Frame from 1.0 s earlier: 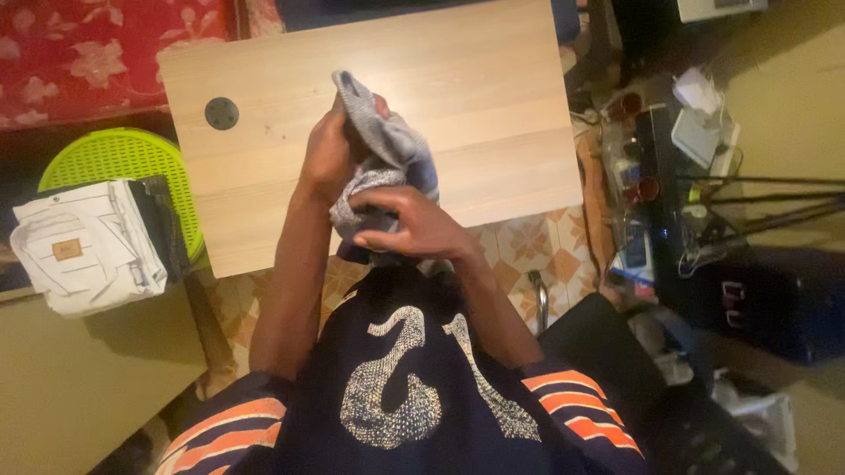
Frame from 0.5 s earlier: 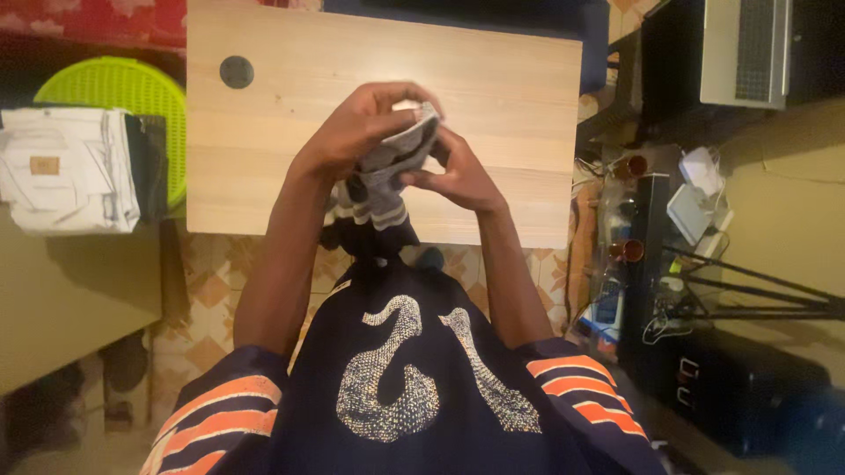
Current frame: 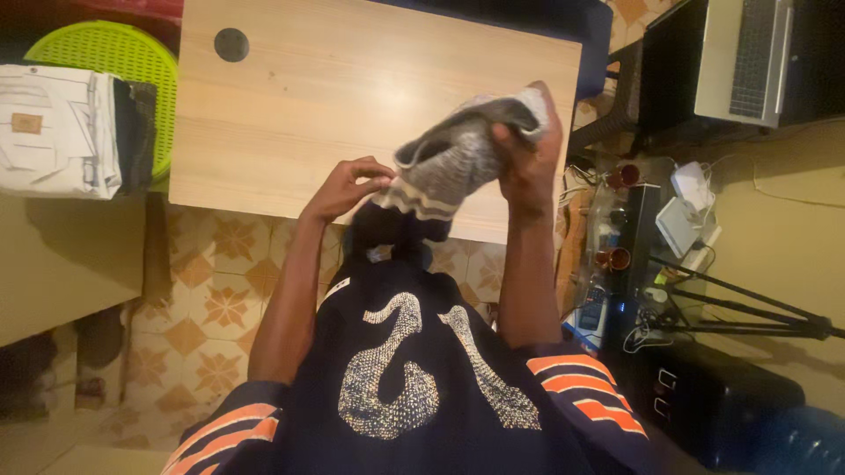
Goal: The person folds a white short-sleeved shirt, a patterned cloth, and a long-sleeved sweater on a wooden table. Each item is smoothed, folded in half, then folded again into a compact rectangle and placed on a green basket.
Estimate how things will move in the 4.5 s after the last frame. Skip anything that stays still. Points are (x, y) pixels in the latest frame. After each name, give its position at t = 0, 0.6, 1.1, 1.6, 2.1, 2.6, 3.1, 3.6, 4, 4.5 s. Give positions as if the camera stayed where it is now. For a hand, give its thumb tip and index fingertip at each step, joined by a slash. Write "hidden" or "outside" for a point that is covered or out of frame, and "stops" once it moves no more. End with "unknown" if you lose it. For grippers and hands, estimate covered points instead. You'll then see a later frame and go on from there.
grey and navy sweater with white stripes: (429, 191) (445, 191) (320, 256) (395, 161) (407, 158) (410, 152) (404, 133) (406, 135) (405, 124) (398, 127)
left hand: (393, 186)/(397, 168) (313, 119)/(330, 108) (75, 112)/(87, 93) unknown
right hand: (499, 127)/(510, 111) (567, 167)/(598, 151) (635, 209)/(637, 210) (606, 65)/(615, 49) (518, 127)/(526, 117) (523, 143)/(533, 135) (518, 124)/(524, 122) (511, 87)/(520, 81) (496, 100)/(519, 81) (464, 186)/(478, 175)

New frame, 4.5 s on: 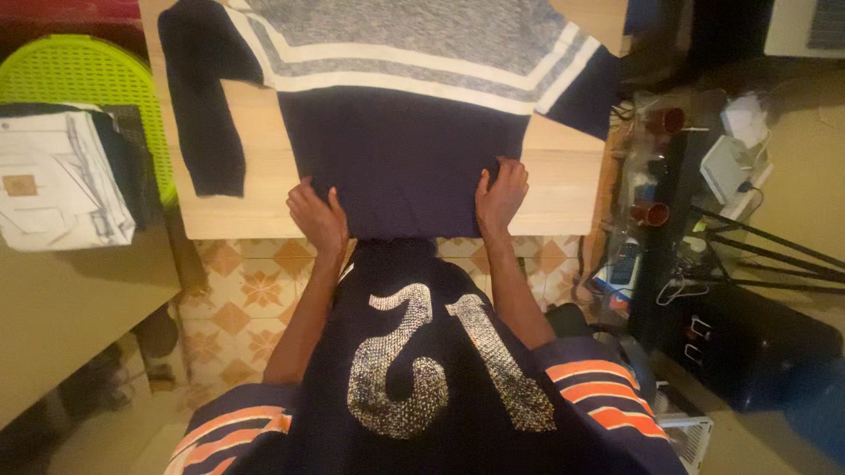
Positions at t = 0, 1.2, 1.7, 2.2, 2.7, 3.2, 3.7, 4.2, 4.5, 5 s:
grey and navy sweater with white stripes: (407, 112) (416, 92) (424, 91) (421, 91) (423, 89) (420, 87) (420, 92) (421, 88) (425, 91) (424, 100)
left hand: (332, 187)/(306, 174) (315, 194)/(318, 199) (339, 208)/(321, 206) (326, 201)/(322, 178) (313, 187)/(299, 161) (306, 181)/(316, 167) (322, 198)/(309, 157) (304, 190)/(301, 159) (301, 186)/(313, 173) (295, 229)/(283, 216)
right hand: (484, 171)/(499, 158) (501, 214)/(499, 217) (503, 214)/(515, 220) (497, 220)/(509, 204) (509, 210)/(515, 201) (499, 219)/(517, 194) (515, 224)/(521, 194) (526, 212)/(524, 194) (548, 224)/(547, 211) (530, 247)/(527, 246)

